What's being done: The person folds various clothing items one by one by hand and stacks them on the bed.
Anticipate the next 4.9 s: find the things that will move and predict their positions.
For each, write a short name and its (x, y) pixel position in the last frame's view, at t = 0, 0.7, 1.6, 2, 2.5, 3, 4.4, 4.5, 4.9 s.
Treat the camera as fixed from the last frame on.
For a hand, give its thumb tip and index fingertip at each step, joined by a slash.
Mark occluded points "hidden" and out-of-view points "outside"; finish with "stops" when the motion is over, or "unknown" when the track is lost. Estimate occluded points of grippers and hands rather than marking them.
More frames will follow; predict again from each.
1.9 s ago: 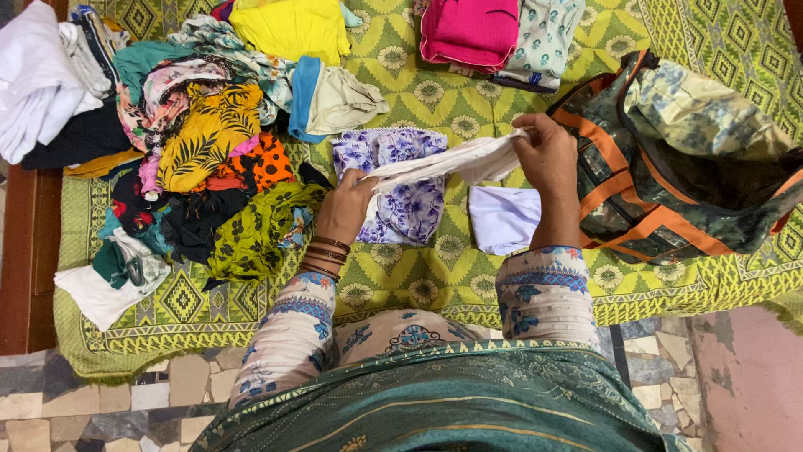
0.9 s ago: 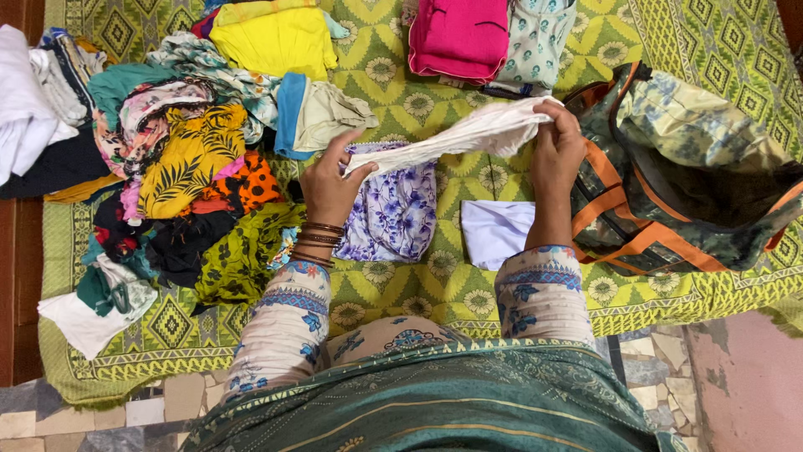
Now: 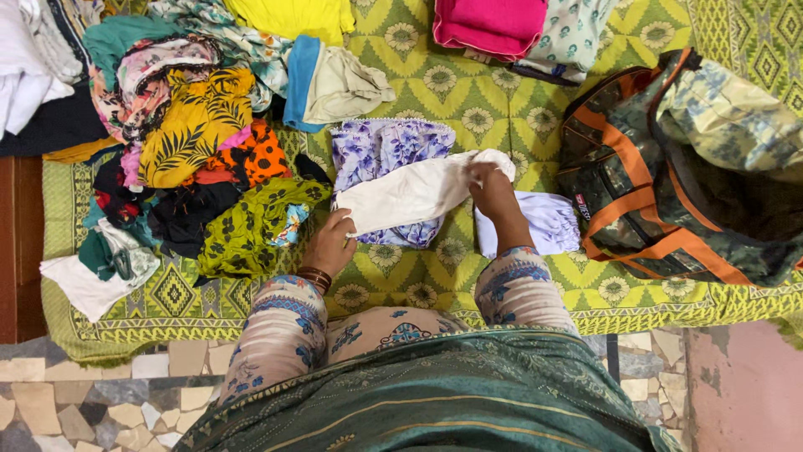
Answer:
small white garment: (420, 191) (416, 191) (417, 174) (403, 198) (401, 179) (398, 167) hidden hidden hidden
purple floral garment: (386, 161) (386, 161) (386, 161) (386, 161) (386, 161) (368, 175) (417, 166) stops
left hand: (353, 241)/(350, 233) (349, 240)/(347, 233) (423, 170)/(421, 121) (387, 200)/(384, 193) (385, 198)/(376, 191) (340, 207)/(339, 172) (416, 234)/(422, 198) (400, 254)/(419, 214) (399, 225)/(418, 209)
right hand: (470, 190)/(465, 180) (477, 167)/(495, 199) (450, 149)/(410, 156) (419, 176)/(407, 176) (413, 177)/(431, 158) (389, 200)/(385, 171) (447, 191)/(441, 171) (448, 201)/(444, 174) (442, 226)/(428, 189)

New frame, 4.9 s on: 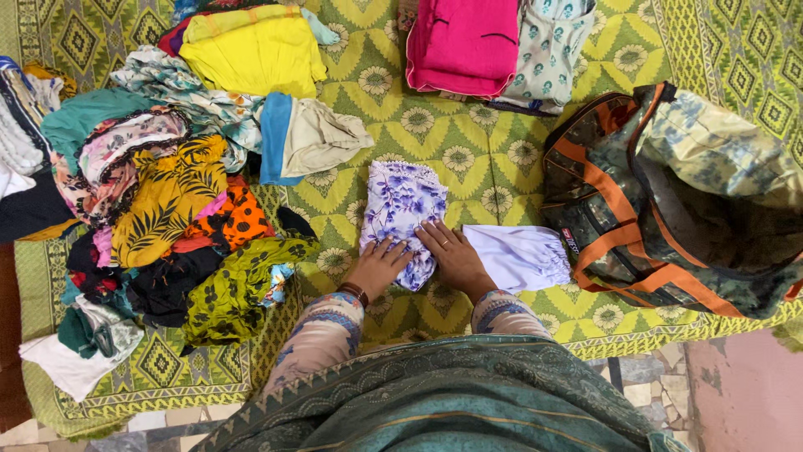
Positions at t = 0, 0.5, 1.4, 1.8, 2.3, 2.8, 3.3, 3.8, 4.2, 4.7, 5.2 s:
purple floral garment: (403, 216) (412, 221) outside outside (473, 93) stops
folded pale lavender pants: (518, 256) (518, 256) (518, 256) (518, 256) (518, 256) (556, 283) (546, 294) (566, 108) outside outside outside
left hand: (393, 267)/(412, 250) (394, 168)/(389, 153) (477, 38)/(463, 22) (474, 52)/(466, 10) (453, 77)/(422, 61) (481, 271)/(471, 246) (503, 287)/(496, 284) (505, 139)/(506, 136) (478, 29)/(480, 38) (473, 53)/(475, 56) (367, 191)/(366, 174)
right hand: (437, 266)/(420, 230) (435, 211)/(432, 209) (541, 31)/(522, 45) (514, 39)/(524, 14) (502, 101)/(546, 75) (506, 256)/(534, 231) (536, 305)/(518, 302) (575, 108)/(594, 84) outside (510, 49)/(551, 4) (369, 198)/(391, 151)

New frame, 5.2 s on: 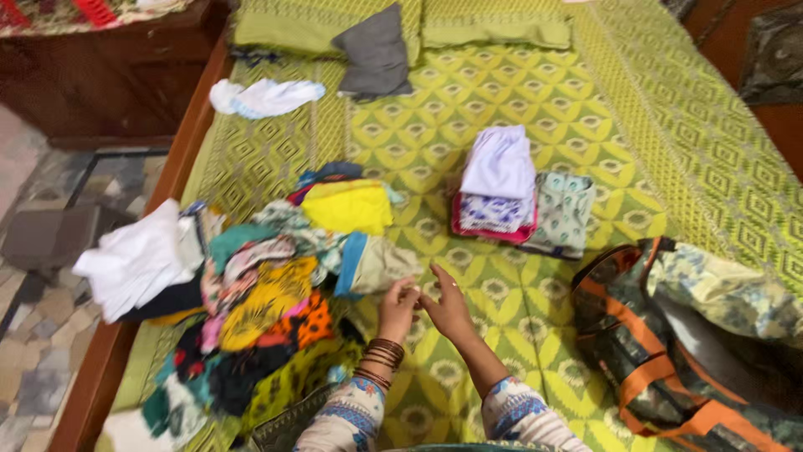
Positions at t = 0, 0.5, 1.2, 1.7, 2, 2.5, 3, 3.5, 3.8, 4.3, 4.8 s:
yellow leaf-print pants: (270, 303) (270, 303) (270, 303) (378, 309) (370, 318) (373, 319) (370, 344) (373, 362) (398, 330) (427, 365) (444, 329)
left hand: (417, 291)/(416, 282) (318, 358)/(311, 343) (270, 360)/(260, 347) (316, 398)/(324, 367) (305, 397)/(313, 365) (313, 381)/(316, 368) (298, 363)/(308, 350) (292, 343)/(311, 331) (381, 409)/(365, 369) (344, 363)/(337, 350) (368, 324)/(362, 311)
right hand: (419, 294)/(433, 264) (320, 370)/(328, 332) (268, 383)/(285, 344) (339, 358)/(351, 335) (347, 342)/(340, 351) (354, 350)/(342, 356) (373, 354)/(384, 367) (354, 409)/(355, 372) (392, 390)/(383, 361) (502, 357)/(496, 340) (528, 339)/(538, 332)

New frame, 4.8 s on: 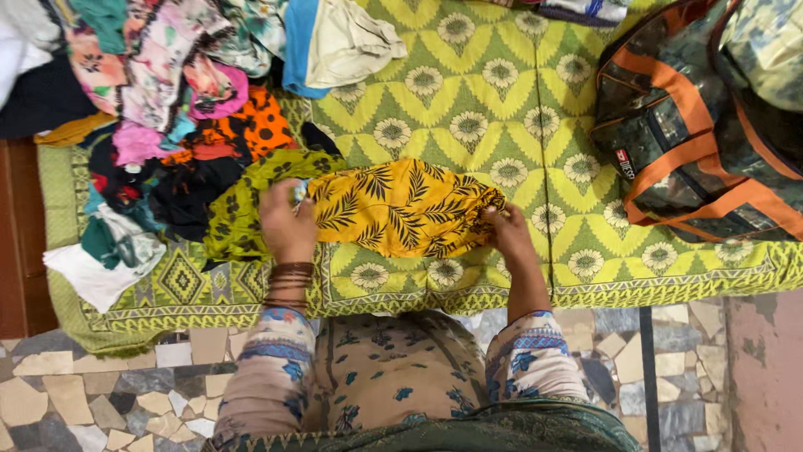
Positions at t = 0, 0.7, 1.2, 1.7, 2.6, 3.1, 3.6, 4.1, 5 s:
yellow leaf-print pants: (401, 207) (443, 205) (466, 148) (431, 162) (415, 233) (388, 231) (373, 225) (349, 232) (418, 245)
left hand: (308, 201)/(298, 185) (443, 196)/(437, 176) (370, 91)/(362, 74) (354, 185)/(358, 182) (428, 305)/(435, 293) (416, 299)/(405, 283) (386, 291)/(379, 305) (312, 276)/(308, 277) (343, 231)/(339, 225)
right hand: (491, 213)/(502, 205) (468, 204)/(464, 179) (582, 126)/(575, 104) (535, 228)/(519, 202) (445, 253)/(470, 221) (457, 188)/(462, 179) (378, 183)/(374, 175) (402, 174)/(401, 165) (501, 218)/(487, 215)

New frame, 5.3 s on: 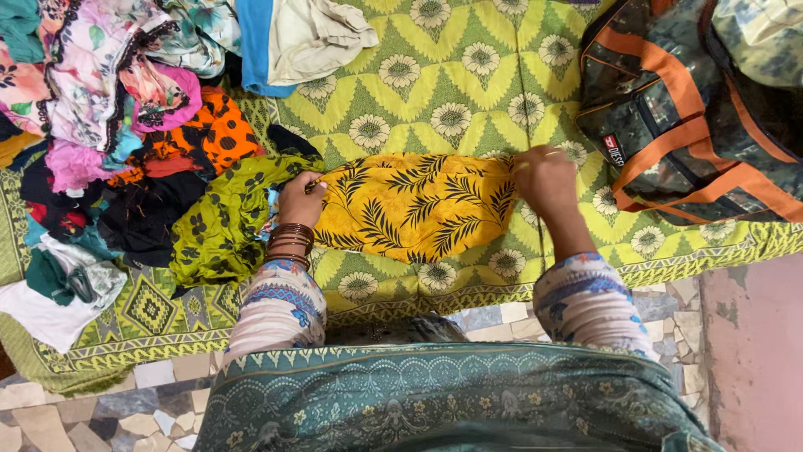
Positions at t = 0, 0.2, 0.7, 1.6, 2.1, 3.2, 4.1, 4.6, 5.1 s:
yellow leaf-print pants: (414, 206) (411, 205) (411, 202) (405, 204) (416, 200) (454, 199) (550, 58) (514, 114) (514, 114)
left hand: (323, 182)/(318, 178) (324, 184)/(320, 178) (322, 181)/(317, 180) (322, 189)/(307, 174) (326, 190)/(312, 171) (416, 211)/(402, 204) (426, 188)/(421, 191) (422, 199)/(411, 205) (266, 240)/(257, 228)
right hand: (528, 164)/(516, 160) (491, 199)/(499, 182) (500, 173)/(512, 158) (431, 204)/(454, 182) (351, 218)/(372, 184) (488, 202)/(514, 187) (564, 81)/(574, 71) (437, 193)/(455, 175) (267, 248)/(289, 221)

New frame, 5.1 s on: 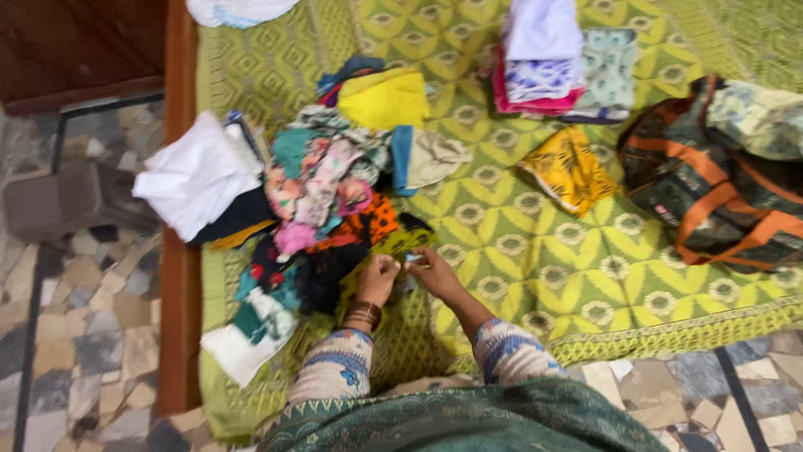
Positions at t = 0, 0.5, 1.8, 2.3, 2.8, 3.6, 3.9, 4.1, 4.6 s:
pink floral garment with black lace: (316, 185) (316, 185) (342, 192) (438, 246) (466, 286) (439, 264) stops
small salmon-pink garment: hidden hidden hidden hidden hidden (564, 262) (568, 276) (540, 255) (519, 244)
left hand: (399, 264)/(389, 262) (312, 240)/(308, 239) (383, 231)/(377, 205) (438, 231)/(444, 227) (396, 196)/(412, 197) (544, 269)/(511, 219) (527, 262)/(524, 254) (478, 238)/(481, 232) (481, 209)/(492, 197)
right hand: (405, 261)/(414, 248) (332, 259)/(343, 244) (406, 182)/(398, 178) (465, 187)/(450, 196) (534, 221)/(516, 222) (608, 232)/(606, 229) (609, 243)/(606, 236) (624, 215)/(623, 209) (589, 213)/(587, 199)

